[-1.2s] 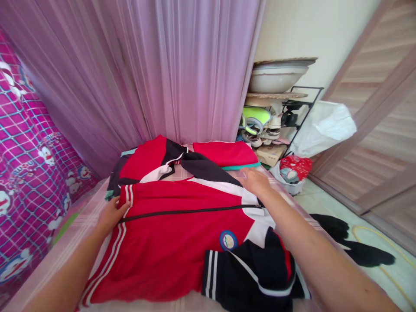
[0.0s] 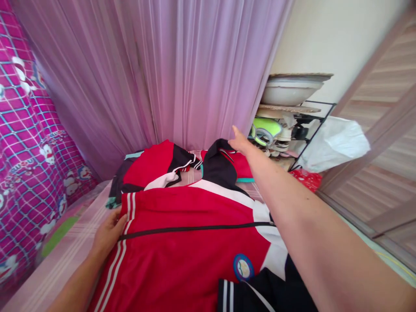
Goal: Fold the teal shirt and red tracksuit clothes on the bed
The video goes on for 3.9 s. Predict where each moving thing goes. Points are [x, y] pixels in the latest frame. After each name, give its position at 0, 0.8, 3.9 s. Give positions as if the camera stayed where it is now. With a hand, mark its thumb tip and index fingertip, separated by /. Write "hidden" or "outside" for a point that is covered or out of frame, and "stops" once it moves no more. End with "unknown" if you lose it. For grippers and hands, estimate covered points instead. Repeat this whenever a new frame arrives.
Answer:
left hand: [127, 214]/[129, 209] [133, 191]/[129, 199] [126, 224]/[123, 227]
right hand: [228, 140]/[229, 129] [201, 179]/[199, 176] [277, 234]/[281, 230]

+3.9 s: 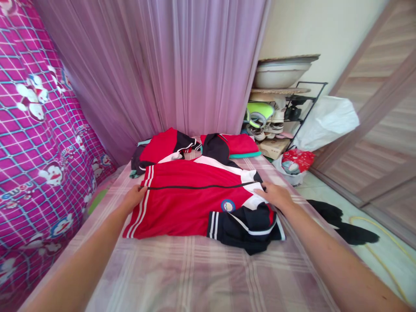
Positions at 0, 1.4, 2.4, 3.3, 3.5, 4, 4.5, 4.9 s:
red and navy track jacket: [198, 198] [193, 203] [194, 198] [193, 192] stops
left hand: [145, 186]/[143, 190] [145, 187]/[137, 189] [144, 192]/[139, 185] [147, 233]/[151, 211] [139, 223]/[140, 213] [134, 208]/[135, 208] [132, 209]/[130, 208] [127, 199]/[133, 196]
right hand: [255, 190]/[260, 189] [239, 167]/[241, 166] [261, 207]/[257, 205] [256, 169]/[253, 168] [244, 202]/[241, 191] [249, 203]/[249, 206] [256, 193]/[261, 201] [266, 193]/[263, 195]

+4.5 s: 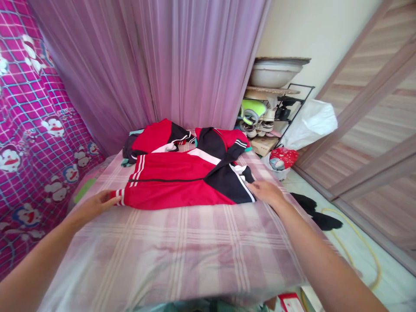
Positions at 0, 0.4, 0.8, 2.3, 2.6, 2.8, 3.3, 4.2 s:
red and navy track jacket: [185, 179] [188, 179] [188, 190] [188, 194] [187, 195] [186, 199] [184, 196] [190, 188]
left hand: [124, 196]/[122, 196] [120, 184]/[125, 183] [127, 202]/[124, 203] [156, 218]/[144, 225] [150, 179]/[147, 179] [146, 165]/[146, 160] [153, 153]/[152, 152] [146, 189]/[149, 186]
right hand: [245, 183]/[250, 191] [254, 183]/[251, 185] [254, 207]/[256, 209] [216, 210]/[220, 213] [215, 170]/[215, 168] [217, 159]/[222, 154] [222, 156]/[223, 157] [240, 169]/[244, 167]

